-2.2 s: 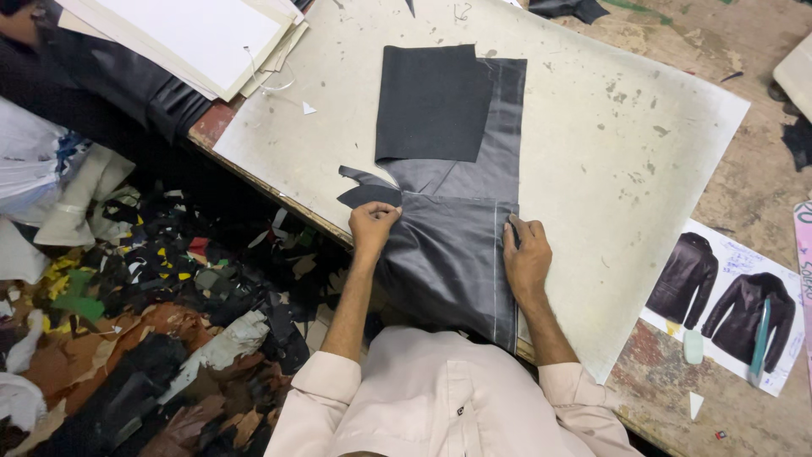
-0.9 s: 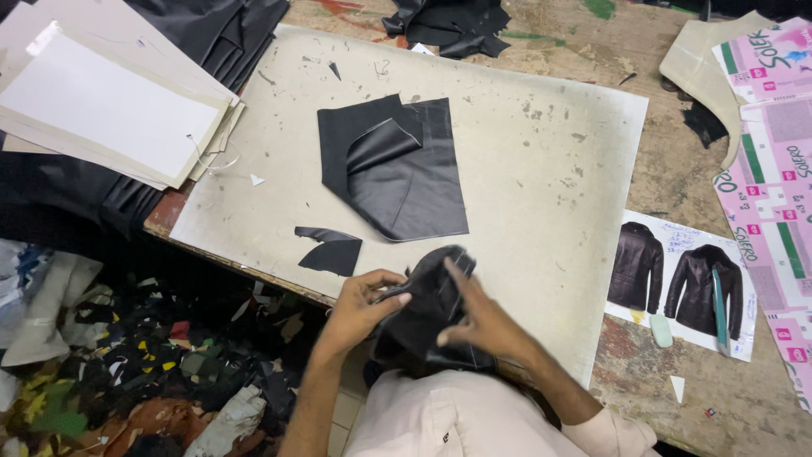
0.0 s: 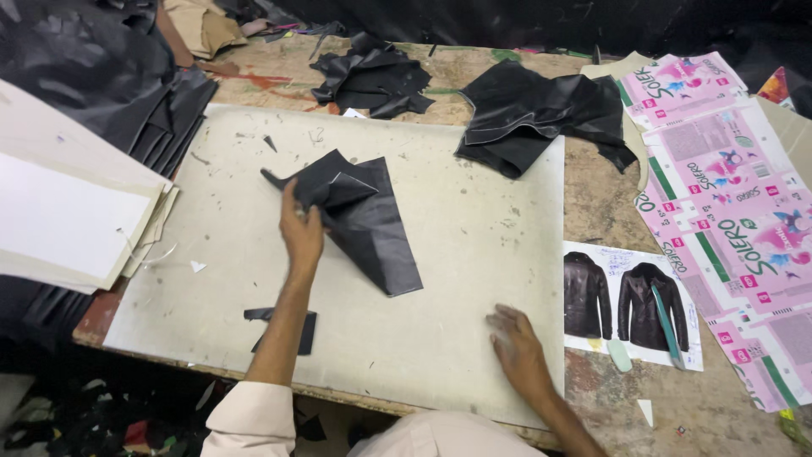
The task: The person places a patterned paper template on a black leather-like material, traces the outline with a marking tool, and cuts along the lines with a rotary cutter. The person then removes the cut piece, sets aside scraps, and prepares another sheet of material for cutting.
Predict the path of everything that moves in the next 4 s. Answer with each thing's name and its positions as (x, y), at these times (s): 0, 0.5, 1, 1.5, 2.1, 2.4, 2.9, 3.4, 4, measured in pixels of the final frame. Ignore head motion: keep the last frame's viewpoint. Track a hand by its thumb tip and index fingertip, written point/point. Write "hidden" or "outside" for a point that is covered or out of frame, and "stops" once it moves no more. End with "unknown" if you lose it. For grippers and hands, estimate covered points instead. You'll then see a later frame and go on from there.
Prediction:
black leather panel with chalk lines: (539, 117) (539, 117) (539, 117) (526, 61) hidden hidden hidden hidden hidden
folded black leather piece: (353, 216) (575, 19) (539, 145) (517, 55) (512, 83) stops
bundle of white and beige paper patterns: (70, 209) (70, 209) (70, 209) (70, 209) (70, 209) (70, 209) (70, 209) outside outside
left hand: (315, 209)/(294, 182) (525, 13)/outside (515, 117)/(508, 79) (514, 94)/(538, 77) (218, 370)/(180, 374) outside (157, 362)/(147, 355) (90, 256)/(70, 268) (32, 321)/(34, 329)
right hand: (492, 337)/(487, 317) (487, 367)/(481, 343) (470, 358)/(469, 346) (472, 353)/(468, 337) (489, 351)/(484, 330) (423, 344)/(419, 318) (265, 366)/(259, 335) (144, 205)/(160, 208) (127, 283)/(151, 280)

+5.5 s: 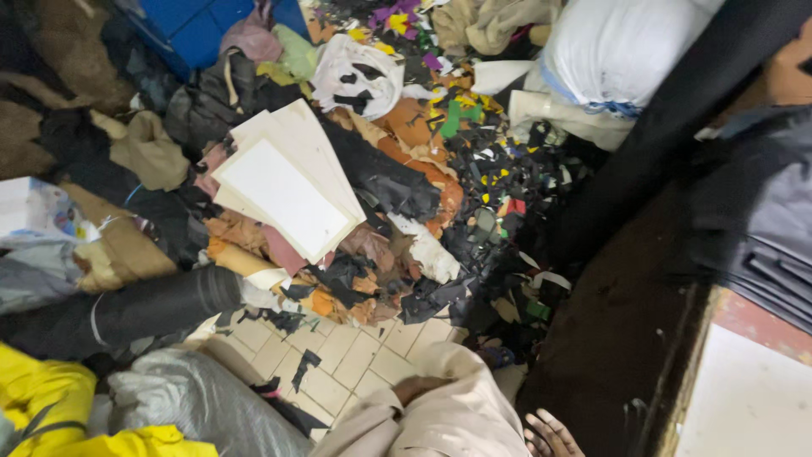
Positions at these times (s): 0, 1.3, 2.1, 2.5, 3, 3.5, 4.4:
large black leather hide: (768, 203) outside outside outside outside outside outside
left hand: (437, 368)/(436, 355) (739, 252)/(746, 244) (750, 326)/(782, 355) outside outside (773, 444)/(778, 431) outside
right hand: (550, 420)/(538, 400) (621, 453)/(629, 446) (732, 456)/(770, 452) outside outside outside outside

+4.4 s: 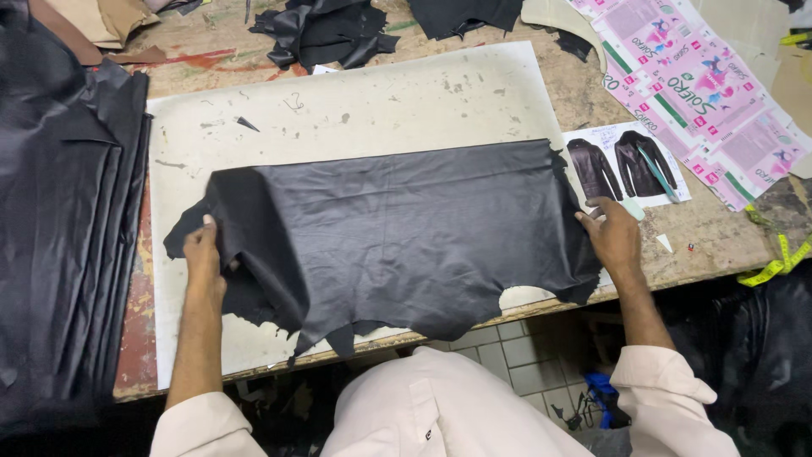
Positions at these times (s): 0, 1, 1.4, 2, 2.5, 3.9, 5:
large black leather hide: (393, 241) (376, 243) (390, 315) outside (375, 152) (373, 173) (392, 175)
left hand: (216, 218)/(217, 227) (190, 237)/(199, 232) (136, 341)/(159, 344) outside (191, 179)/(202, 170) (199, 274)/(179, 276) (361, 271)/(356, 222)
right hand: (577, 217)/(592, 206) (539, 238)/(575, 213) (625, 310)/(619, 303) outside (548, 160)/(549, 131) (585, 233)/(592, 211) (225, 346)/(183, 316)

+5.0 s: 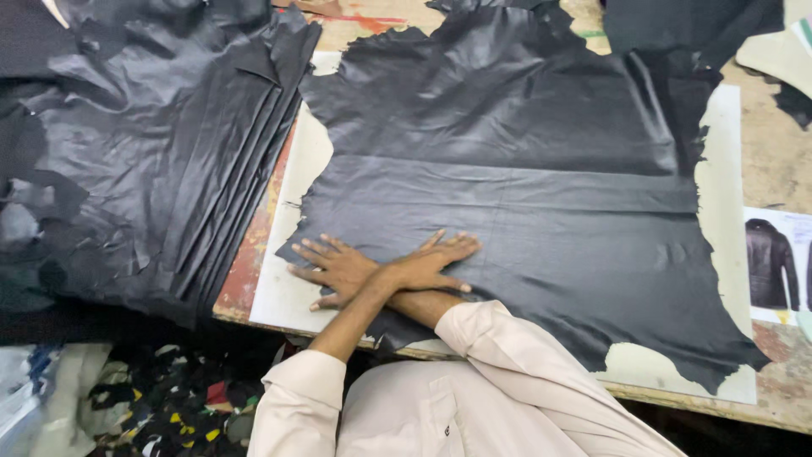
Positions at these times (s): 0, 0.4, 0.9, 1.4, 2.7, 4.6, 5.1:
large black leather hide: (514, 190) (481, 192) (524, 168) stops
left hand: (462, 286)/(473, 234) (375, 144)/(348, 113) (536, 231)/(517, 190) (554, 342)/(608, 337) (571, 415)/(596, 385) (792, 386)/(809, 383) (810, 412)/outside
right hand: (312, 309)/(286, 267) (620, 277)/(663, 255) (709, 319)/(762, 312) (721, 326)/(774, 324) (718, 330)/(768, 327) unknown

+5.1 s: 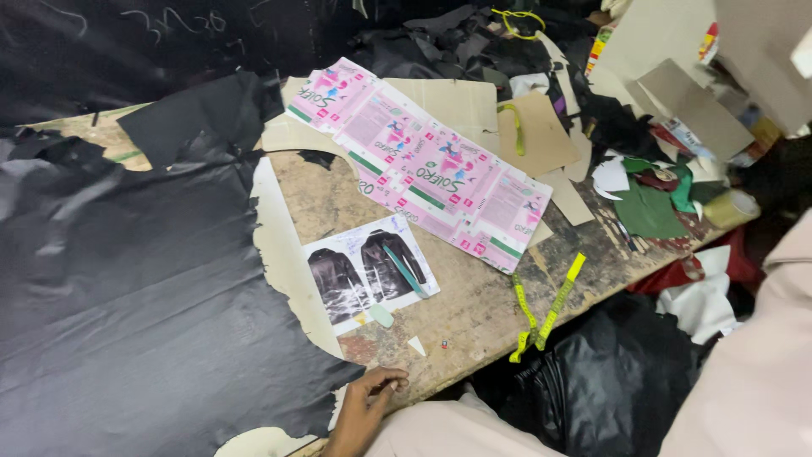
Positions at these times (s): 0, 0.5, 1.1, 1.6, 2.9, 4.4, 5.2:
Jordans cereal box template: hidden hidden (199, 339) (160, 366) (103, 404) (150, 376) (102, 401)
left hand: (393, 386)/(403, 376) (354, 356)/(355, 322) (116, 405)/(67, 388) outside outside outside outside

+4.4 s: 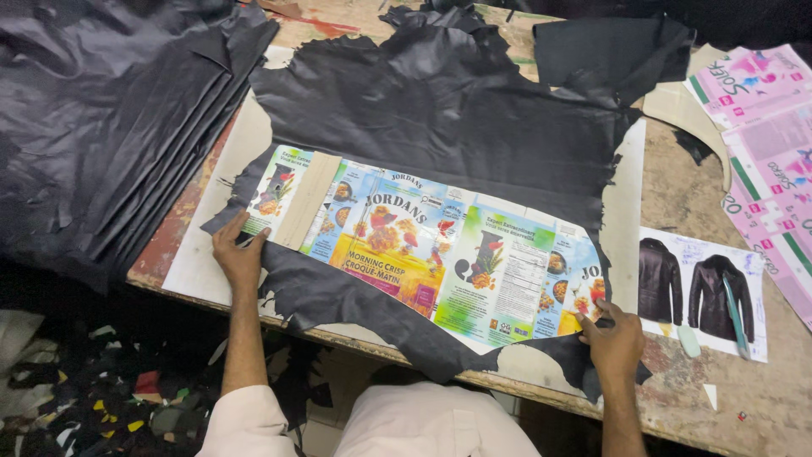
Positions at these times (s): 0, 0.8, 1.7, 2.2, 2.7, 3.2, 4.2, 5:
Jordans cereal box template: (425, 248) (400, 244) (398, 238) (395, 240) (407, 246) stops
yellow measuring tape: outside outside outside outside outside outside (753, 448) (537, 340)
right hand: (579, 318)/(598, 303) (577, 322)/(600, 306) (572, 321)/(595, 304) (575, 320)/(596, 302) (706, 383)/(720, 363) outside outside (724, 359)/(723, 293)

